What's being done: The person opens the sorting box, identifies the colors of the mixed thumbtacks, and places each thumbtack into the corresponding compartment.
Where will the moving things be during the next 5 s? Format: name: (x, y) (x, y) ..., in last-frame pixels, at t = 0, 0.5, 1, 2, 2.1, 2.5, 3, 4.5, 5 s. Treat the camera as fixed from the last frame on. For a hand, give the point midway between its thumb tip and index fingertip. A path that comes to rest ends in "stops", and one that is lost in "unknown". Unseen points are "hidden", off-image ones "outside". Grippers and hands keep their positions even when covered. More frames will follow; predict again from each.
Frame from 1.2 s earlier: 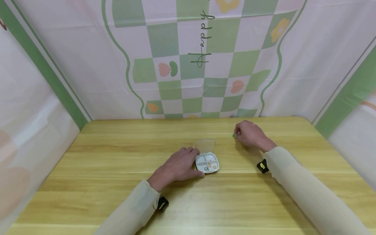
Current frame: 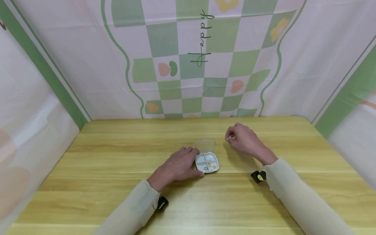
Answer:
green thumbtack: (226, 139) (225, 140) (223, 143) (212, 155) (210, 156) (206, 161) (206, 163) stops
right hand: (235, 140) (234, 141) (232, 144) (220, 157) (219, 158) (215, 163) (214, 164) (216, 163) (220, 154)

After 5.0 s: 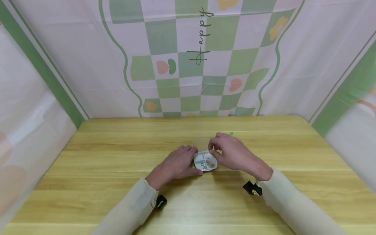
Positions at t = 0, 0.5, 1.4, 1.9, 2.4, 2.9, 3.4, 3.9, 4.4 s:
right hand: (219, 152) (226, 144) (235, 135) (240, 134) (242, 133) (242, 133) (243, 135) (242, 135) (239, 139)

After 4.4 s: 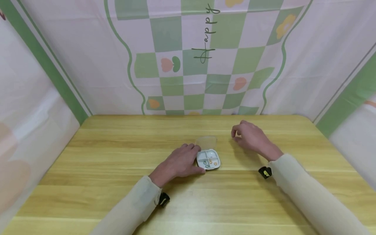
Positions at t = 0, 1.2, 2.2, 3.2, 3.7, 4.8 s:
green thumbtack: (233, 137) (223, 143) (206, 156) (205, 157) stops
right hand: (242, 139) (232, 144) (215, 156) (215, 158) (218, 156) (230, 147)

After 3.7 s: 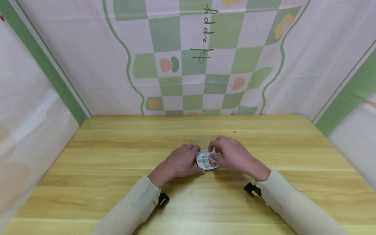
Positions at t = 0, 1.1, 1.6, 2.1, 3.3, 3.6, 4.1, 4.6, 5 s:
right hand: (218, 156) (229, 147) (238, 136) (245, 130) (244, 131) (244, 131) (243, 129) (240, 130) (236, 132)

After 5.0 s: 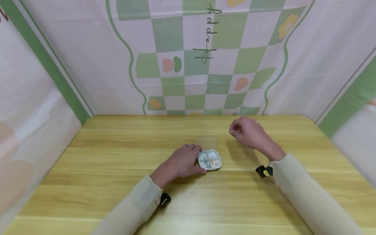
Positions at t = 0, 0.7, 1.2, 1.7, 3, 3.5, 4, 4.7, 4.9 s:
green thumbtack: (230, 132) (226, 135) (221, 140) (213, 149) (207, 157) stops
left hand: (212, 161) (212, 161) (212, 161) (212, 162) (212, 162) (212, 162) (211, 162) (205, 167) (205, 167)
right hand: (238, 133) (234, 136) (230, 142) (222, 150) (216, 158) (223, 155) (228, 154) (222, 142) (222, 148)

